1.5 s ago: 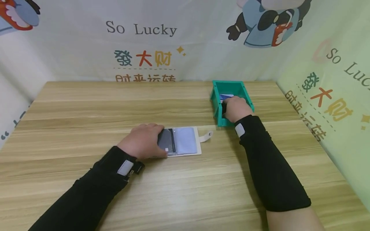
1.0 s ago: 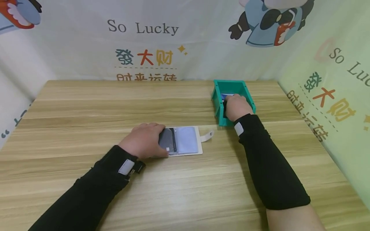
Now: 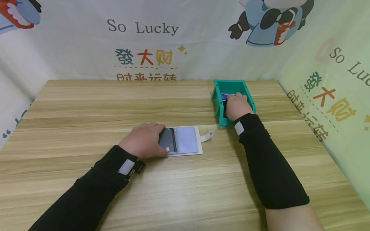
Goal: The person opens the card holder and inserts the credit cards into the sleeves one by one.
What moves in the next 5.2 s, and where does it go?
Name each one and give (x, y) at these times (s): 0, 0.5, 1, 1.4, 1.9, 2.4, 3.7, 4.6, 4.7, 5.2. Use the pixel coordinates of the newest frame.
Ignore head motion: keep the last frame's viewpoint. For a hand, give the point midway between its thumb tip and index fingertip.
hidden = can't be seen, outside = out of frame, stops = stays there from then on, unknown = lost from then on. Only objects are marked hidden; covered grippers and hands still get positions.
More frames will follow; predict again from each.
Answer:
black credit card: (225, 108) (225, 107) (233, 96) (218, 99) (190, 115) (180, 123) (168, 136) (170, 139) (171, 139) (173, 139)
left hand: (164, 138) (164, 138) (164, 137) (167, 129) (171, 118) (170, 117) (164, 127) (165, 129) stops
right hand: (220, 103) (222, 102) (228, 95) (217, 95) (191, 106) (182, 114) (187, 131) stops

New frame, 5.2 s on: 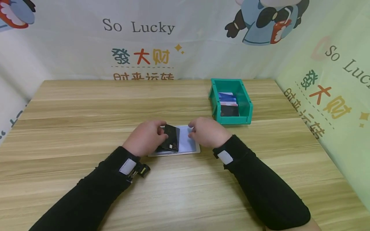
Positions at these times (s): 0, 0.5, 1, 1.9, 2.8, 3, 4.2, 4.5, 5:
black credit card: (170, 138) (173, 138) (178, 138) (184, 138) (184, 138) (184, 138) (181, 137) (179, 137) (172, 137)
left hand: (164, 129) (165, 129) (168, 131) (174, 134) (174, 134) (174, 135) (162, 135) stops
right hand: (184, 130) (184, 130) (185, 129) (186, 127) (183, 126) (183, 126) (178, 126) (173, 126) (165, 129)

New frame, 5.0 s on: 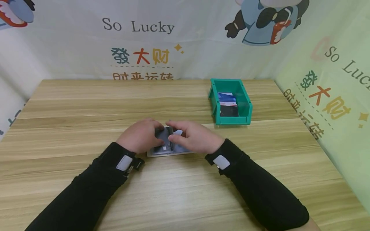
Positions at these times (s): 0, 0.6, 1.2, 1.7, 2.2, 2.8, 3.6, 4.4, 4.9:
black credit card: (171, 137) (166, 138) (161, 140) (164, 140) stops
black credit card: (229, 111) (229, 111) (229, 111) (229, 111) (229, 111) (223, 110) (222, 110) (225, 110) (229, 103)
left hand: (161, 134) (160, 134) (154, 127) (160, 136) stops
right hand: (164, 129) (161, 134) (164, 141) (176, 124) (219, 102) (217, 110) (219, 108) (219, 105) (223, 99)

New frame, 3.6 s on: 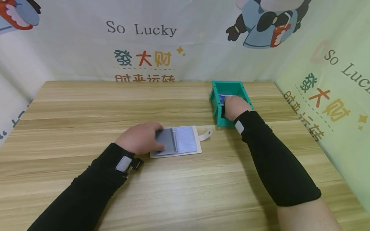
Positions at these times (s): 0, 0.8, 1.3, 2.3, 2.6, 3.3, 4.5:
black credit card: (224, 111) (227, 112) (230, 104) (186, 130) (183, 134) (178, 138) (166, 139)
right hand: (220, 109) (220, 106) (224, 101) (184, 125) (181, 128) (177, 131) (169, 139)

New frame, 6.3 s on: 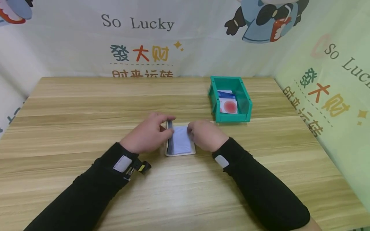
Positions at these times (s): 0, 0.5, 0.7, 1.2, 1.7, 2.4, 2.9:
left hand: (171, 124) (174, 129) (172, 133) stops
right hand: (184, 132) (183, 134) (183, 136) (183, 133) (179, 134) (174, 135) (173, 135)

